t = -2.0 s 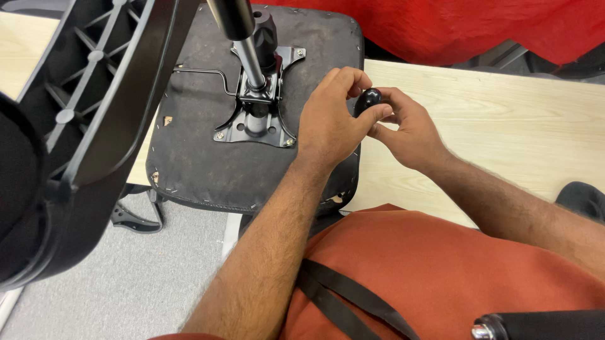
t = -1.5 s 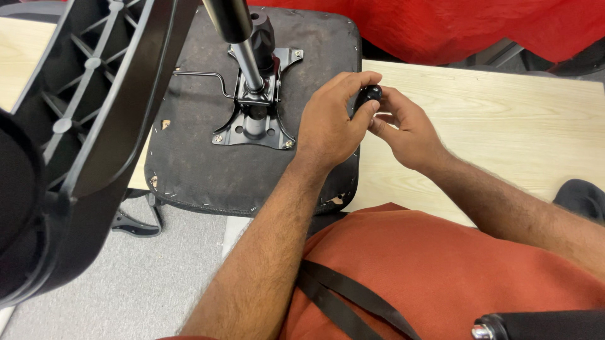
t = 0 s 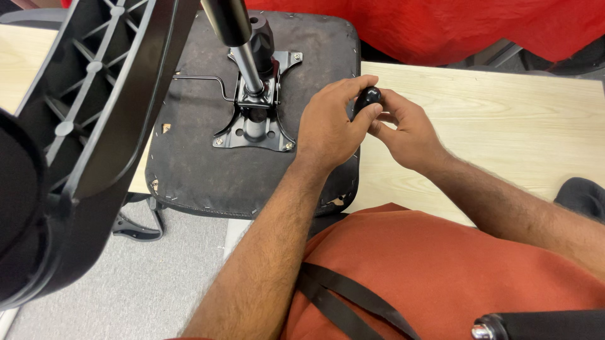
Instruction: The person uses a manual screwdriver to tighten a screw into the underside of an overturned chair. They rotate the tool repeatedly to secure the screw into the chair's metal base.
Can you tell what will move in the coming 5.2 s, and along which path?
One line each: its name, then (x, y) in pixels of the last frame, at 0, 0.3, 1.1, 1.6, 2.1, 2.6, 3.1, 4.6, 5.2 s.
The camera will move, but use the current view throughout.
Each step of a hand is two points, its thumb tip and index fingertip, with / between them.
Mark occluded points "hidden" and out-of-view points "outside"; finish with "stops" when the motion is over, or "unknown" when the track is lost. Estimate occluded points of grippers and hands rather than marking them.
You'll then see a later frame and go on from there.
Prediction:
left hand: (378, 106)/(374, 81) (386, 114)/(363, 92) (382, 105)/(368, 73) (385, 114)/(364, 95) (366, 103)/(372, 79) (373, 105)/(368, 72) (370, 112)/(368, 87) (383, 112)/(373, 82) (382, 111)/(373, 86)
right hand: (364, 120)/(359, 101) (362, 121)/(364, 105) (367, 114)/(367, 100) (362, 122)/(371, 100) (364, 125)/(363, 92) (364, 120)/(364, 100) (359, 129)/(367, 103) stops

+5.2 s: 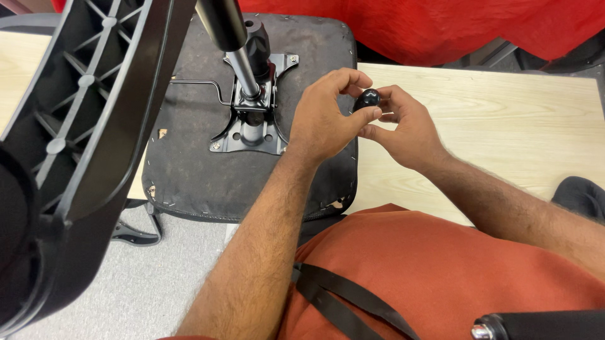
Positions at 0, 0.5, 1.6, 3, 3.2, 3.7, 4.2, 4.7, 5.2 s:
left hand: (378, 111)/(368, 86) (372, 104)/(371, 83) (372, 109)/(363, 90) (364, 105)/(367, 82) (365, 105)/(367, 83) (367, 111)/(370, 87) (369, 114)/(366, 87) (377, 117)/(353, 100) (367, 108)/(375, 84)

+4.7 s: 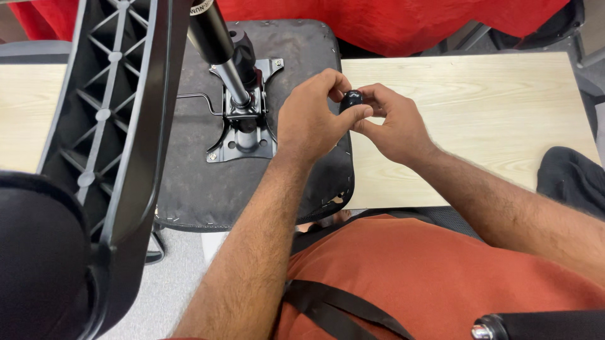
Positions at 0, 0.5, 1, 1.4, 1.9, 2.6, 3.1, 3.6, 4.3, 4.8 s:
left hand: (368, 113)/(344, 98) (359, 105)/(364, 81) (361, 104)/(352, 89) (367, 103)/(355, 89) (369, 107)/(354, 90) (373, 108)/(348, 97) (364, 102)/(363, 84) (372, 108)/(356, 75) (365, 109)/(354, 75) (356, 102)/(352, 80)

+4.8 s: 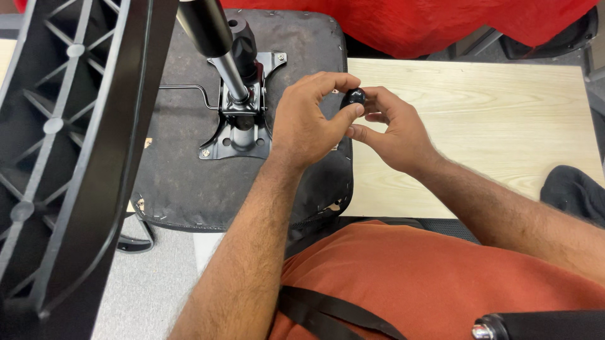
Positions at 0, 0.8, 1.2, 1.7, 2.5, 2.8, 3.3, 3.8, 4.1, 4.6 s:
left hand: (359, 107)/(357, 84) (365, 116)/(356, 93) (358, 105)/(362, 81) (362, 111)/(364, 72) (364, 111)/(369, 80) (363, 109)/(362, 89) (361, 102)/(368, 84) (371, 112)/(368, 69) (366, 113)/(367, 90) (362, 108)/(367, 73)
right hand: (347, 129)/(355, 96) (351, 126)/(356, 100) (355, 118)/(355, 92) (356, 119)/(355, 98) (356, 121)/(354, 98) (351, 127)/(358, 96) (355, 122)/(354, 96) (354, 121)/(359, 98) (351, 130)/(360, 95) (356, 122)/(357, 97)

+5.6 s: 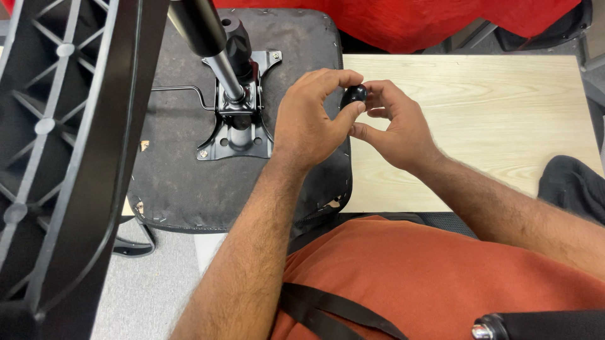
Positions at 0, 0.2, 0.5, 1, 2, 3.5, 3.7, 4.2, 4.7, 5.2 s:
left hand: (360, 105)/(357, 83) (368, 111)/(358, 76) (359, 104)/(363, 78) (363, 112)/(364, 77) (340, 133)/(346, 105) (349, 133)/(347, 114) (354, 136)/(347, 115) (349, 132)/(346, 112) (349, 132)/(348, 112) (346, 131)/(348, 107)
right hand: (347, 128)/(359, 92) (350, 118)/(357, 96) (348, 123)/(353, 94) (353, 121)/(353, 99) (351, 120)/(348, 97) (351, 119)/(358, 81) (350, 116)/(353, 88) (349, 118)/(351, 83) (351, 117)/(358, 79) (356, 110)/(356, 78)

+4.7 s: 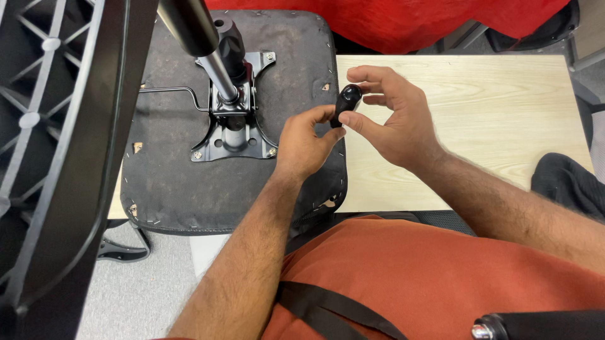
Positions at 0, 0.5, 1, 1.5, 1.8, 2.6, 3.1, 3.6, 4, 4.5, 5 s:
left hand: (344, 132)/(344, 112) (341, 131)/(344, 107) (348, 133)/(345, 101) (346, 133)/(345, 110) (341, 128)/(341, 105) (342, 129)/(340, 111) (342, 129)/(343, 107) (345, 133)/(338, 96) (342, 128)/(340, 110) (341, 131)/(345, 102) (343, 131)/(345, 112)

